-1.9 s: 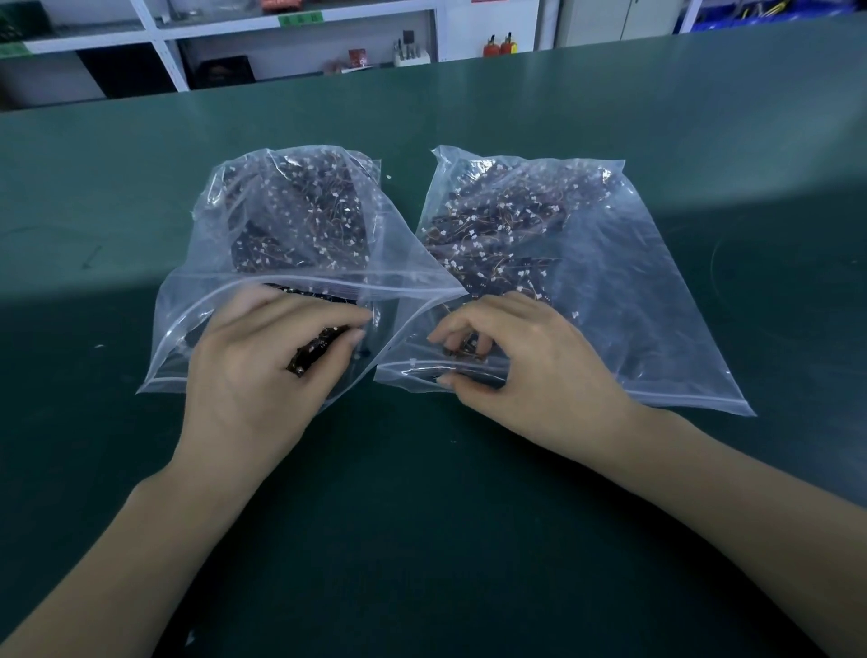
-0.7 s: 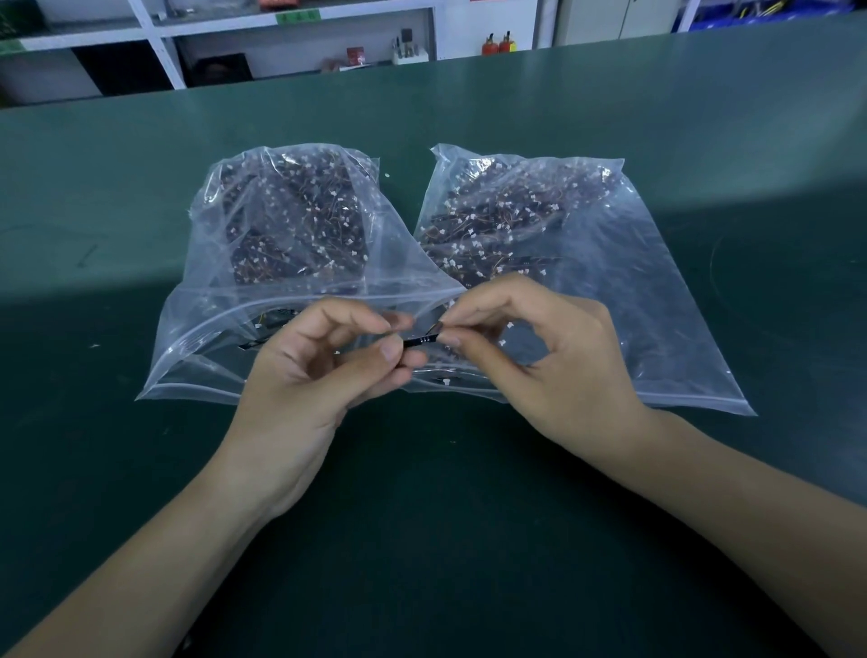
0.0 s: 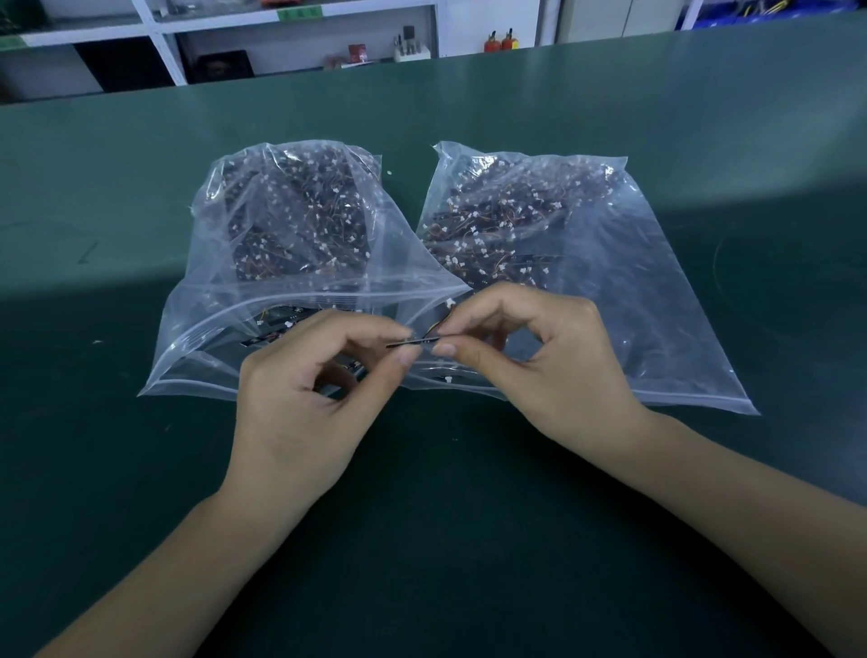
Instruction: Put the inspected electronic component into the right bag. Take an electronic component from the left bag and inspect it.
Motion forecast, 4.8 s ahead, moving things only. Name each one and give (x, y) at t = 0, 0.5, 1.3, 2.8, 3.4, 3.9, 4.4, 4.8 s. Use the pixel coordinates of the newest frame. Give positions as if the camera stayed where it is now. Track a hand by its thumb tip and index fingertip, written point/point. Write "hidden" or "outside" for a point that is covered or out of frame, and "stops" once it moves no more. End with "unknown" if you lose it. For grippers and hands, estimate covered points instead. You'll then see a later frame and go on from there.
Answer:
small black wired circuit board: hidden hidden hidden hidden hidden hidden (385, 337) (423, 334)
left hand: (404, 349)/(403, 336) (408, 355)/(407, 348) (389, 335)/(389, 337) (324, 336)/(315, 323) (312, 334)/(311, 321) (348, 318)/(351, 316) (369, 333)/(373, 328) (383, 346)/(389, 324)
right hand: (440, 344)/(445, 337) (441, 344)/(449, 342) (433, 364)/(449, 329) (466, 356)/(448, 345) (466, 359)/(451, 347) (441, 378)/(440, 342) (440, 348)/(439, 311) (450, 338)/(444, 332)

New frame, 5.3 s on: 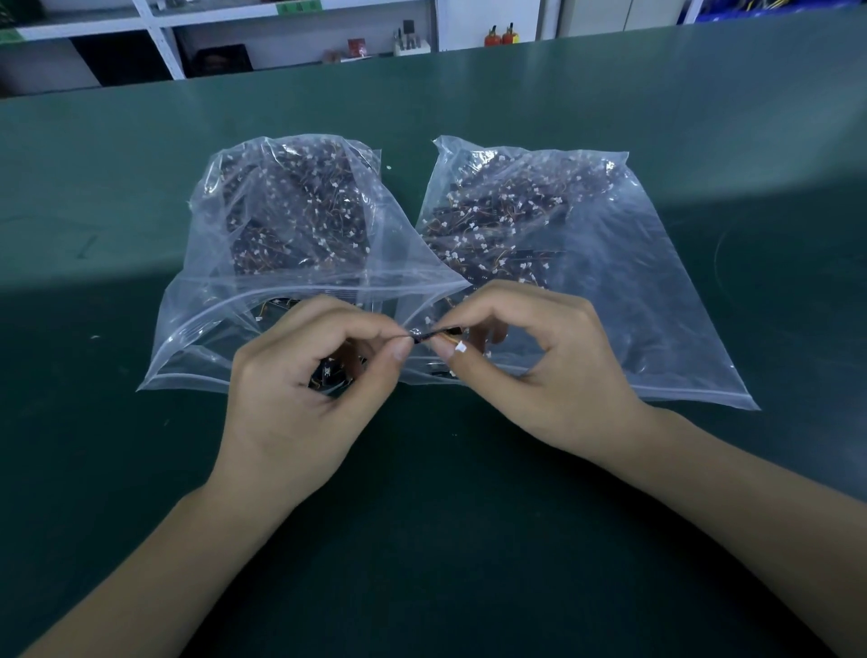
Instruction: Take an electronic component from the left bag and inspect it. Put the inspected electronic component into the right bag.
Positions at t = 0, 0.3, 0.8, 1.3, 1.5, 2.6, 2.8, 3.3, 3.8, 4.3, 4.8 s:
small black wired circuit board: (429, 334) (428, 341) (426, 345) (417, 331) (446, 358) hidden hidden hidden hidden hidden hidden
small black wired circuit board: hidden hidden hidden hidden hidden hidden hidden (367, 342) (417, 358) (416, 353) (418, 350)
left hand: (395, 342)/(401, 341) (393, 344)/(398, 351) (393, 349)/(396, 358) (380, 331)/(392, 321) (409, 358)/(417, 346) (358, 328)/(304, 364) (366, 351)/(315, 359) (348, 335)/(331, 357) (400, 357)/(391, 371) (399, 351)/(397, 365) (399, 352)/(398, 367)
right hand: (444, 341)/(441, 339) (440, 345)/(444, 351) (438, 349)/(441, 359) (461, 368)/(448, 336) (473, 336)/(459, 324) (466, 351)/(446, 339) (466, 351)/(446, 339) (427, 374)/(438, 344) (439, 346)/(426, 337) (440, 341)/(436, 326) (437, 340)/(439, 334)

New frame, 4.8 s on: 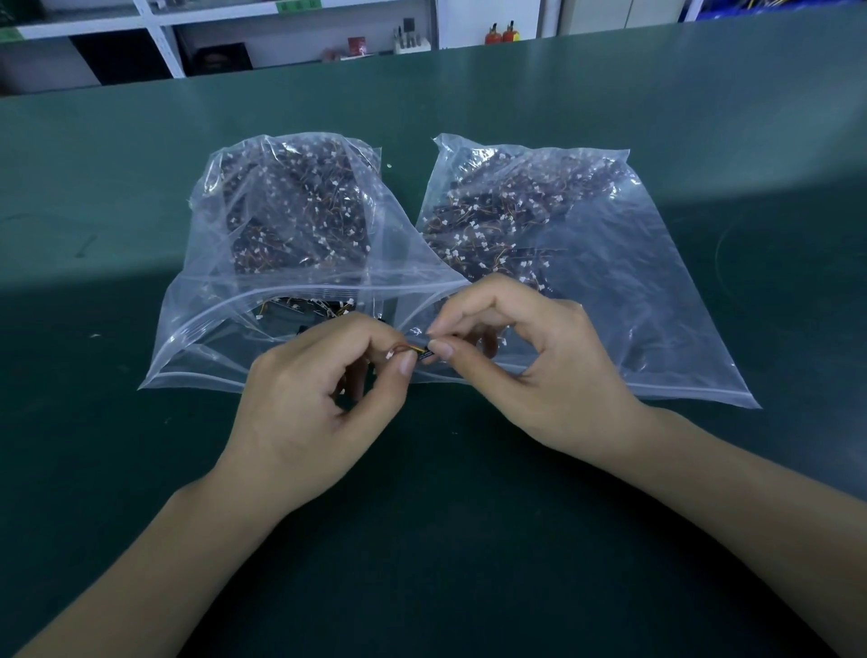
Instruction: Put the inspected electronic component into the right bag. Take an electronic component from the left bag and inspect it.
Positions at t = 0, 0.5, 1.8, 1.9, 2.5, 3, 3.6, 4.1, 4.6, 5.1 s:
small black wired circuit board: (419, 349) (423, 351) (450, 353) (452, 358) hidden hidden hidden hidden hidden hidden
small black wired circuit board: hidden hidden hidden hidden (363, 344) (367, 347) (400, 332) (421, 342) (413, 352) (418, 351)
left hand: (399, 350)/(399, 365) (406, 350)/(403, 365) (404, 346)/(407, 357) (417, 353)/(421, 360) (358, 365)/(325, 359) (354, 366)/(347, 363) (366, 330)/(376, 338) (381, 340)/(380, 361) (376, 345)/(369, 368) (381, 347)/(374, 373)
right hand: (437, 338)/(440, 332) (443, 341)/(446, 335) (477, 329)/(449, 314) (476, 332)/(447, 317) (470, 343)/(443, 320) (464, 349)/(442, 324) (442, 337)/(437, 298) (438, 343)/(431, 334) (432, 352)/(433, 355) (435, 353)/(436, 357)

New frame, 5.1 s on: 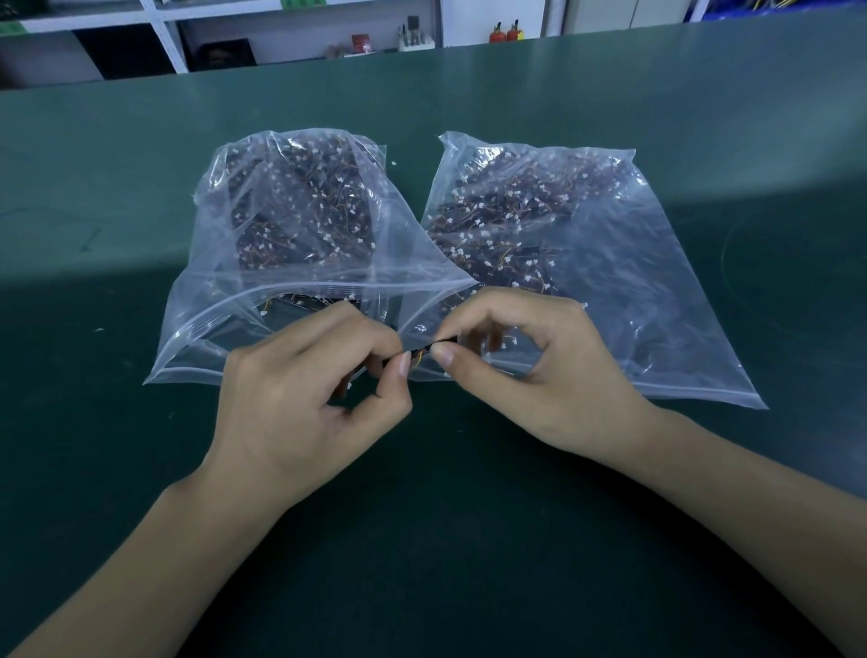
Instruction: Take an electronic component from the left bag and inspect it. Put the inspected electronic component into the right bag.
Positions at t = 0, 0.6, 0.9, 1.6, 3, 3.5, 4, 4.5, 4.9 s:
small black wired circuit board: (424, 349) (428, 338) (440, 355) (453, 358) hidden hidden hidden hidden hidden
small black wired circuit board: hidden hidden hidden hidden (376, 331) (415, 344) (417, 339) (425, 340) (427, 340)
left hand: (387, 344)/(379, 370) (388, 338)/(389, 359) (404, 342)/(403, 351) (429, 363)/(434, 364) (366, 333)/(364, 336) (410, 350)/(400, 342) (413, 347)/(401, 331) (414, 346)/(404, 341) (414, 346)/(404, 340)
right hand: (442, 350)/(442, 354) (441, 357)/(442, 336) (472, 362)/(443, 324) (476, 354)/(450, 329) (465, 358)/(448, 322) (447, 342)/(446, 328) (441, 343)/(444, 335) (443, 341)/(448, 334) (443, 340)/(451, 335)

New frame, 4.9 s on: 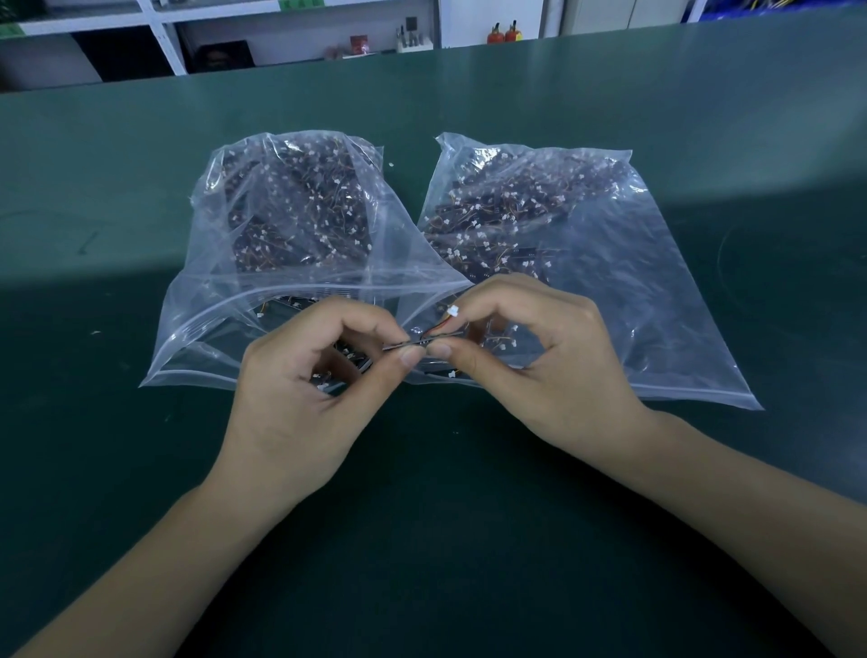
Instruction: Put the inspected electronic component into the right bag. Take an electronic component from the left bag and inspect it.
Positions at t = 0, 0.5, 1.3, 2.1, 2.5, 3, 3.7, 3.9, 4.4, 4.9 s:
small black wired circuit board: (421, 342) (418, 346) (442, 354) (446, 360) (444, 358) (444, 358) hidden hidden hidden hidden
left hand: (409, 348)/(398, 343) (412, 346)/(405, 343) (404, 348)/(403, 346) (412, 367)/(423, 361) (349, 345)/(299, 360) (334, 338)/(318, 355) (386, 346)/(382, 360) (382, 343)/(381, 356) (390, 346)/(396, 343) (386, 346)/(393, 358)
right hand: (438, 342)/(446, 337) (436, 343)/(444, 337) (481, 349)/(458, 328) (478, 352)/(455, 334) (476, 354)/(453, 335) (477, 356)/(454, 337) (445, 331)/(442, 334) (441, 335)/(442, 342) (442, 337)/(442, 346) (438, 344)/(442, 358)

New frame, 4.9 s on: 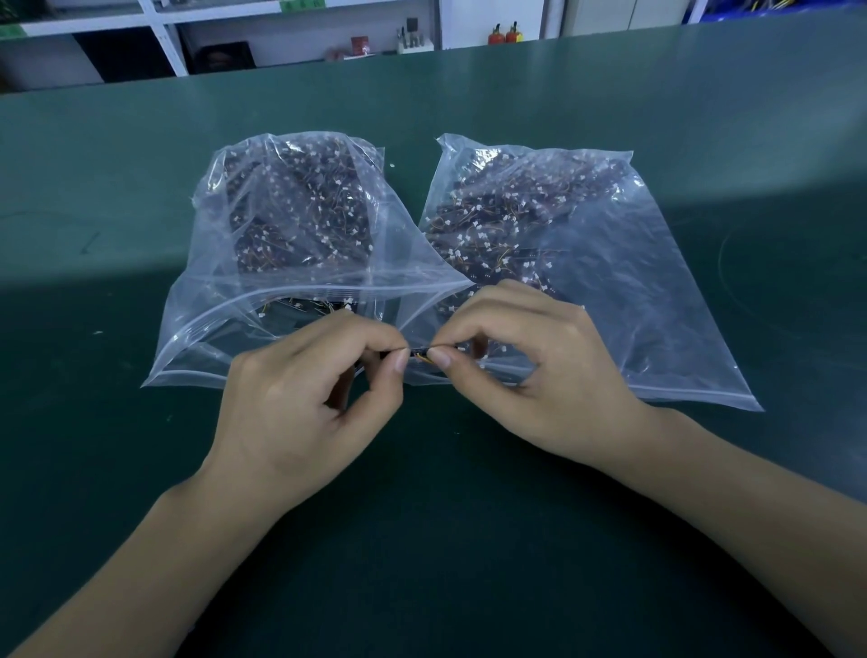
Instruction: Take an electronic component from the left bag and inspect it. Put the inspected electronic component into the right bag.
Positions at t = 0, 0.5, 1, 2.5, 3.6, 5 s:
small black wired circuit board: (417, 353) (419, 354) (421, 356) (446, 361) (435, 367) hidden
left hand: (388, 346)/(396, 358) (390, 345)/(396, 362) (391, 350)/(397, 367) (411, 375)/(424, 371) (357, 324)/(348, 304) (415, 348)/(417, 324)
right hand: (440, 344)/(444, 358) (443, 347)/(447, 359) (443, 349)/(449, 361) (470, 345)/(460, 340) (467, 352)/(457, 346) (451, 339)/(446, 341)

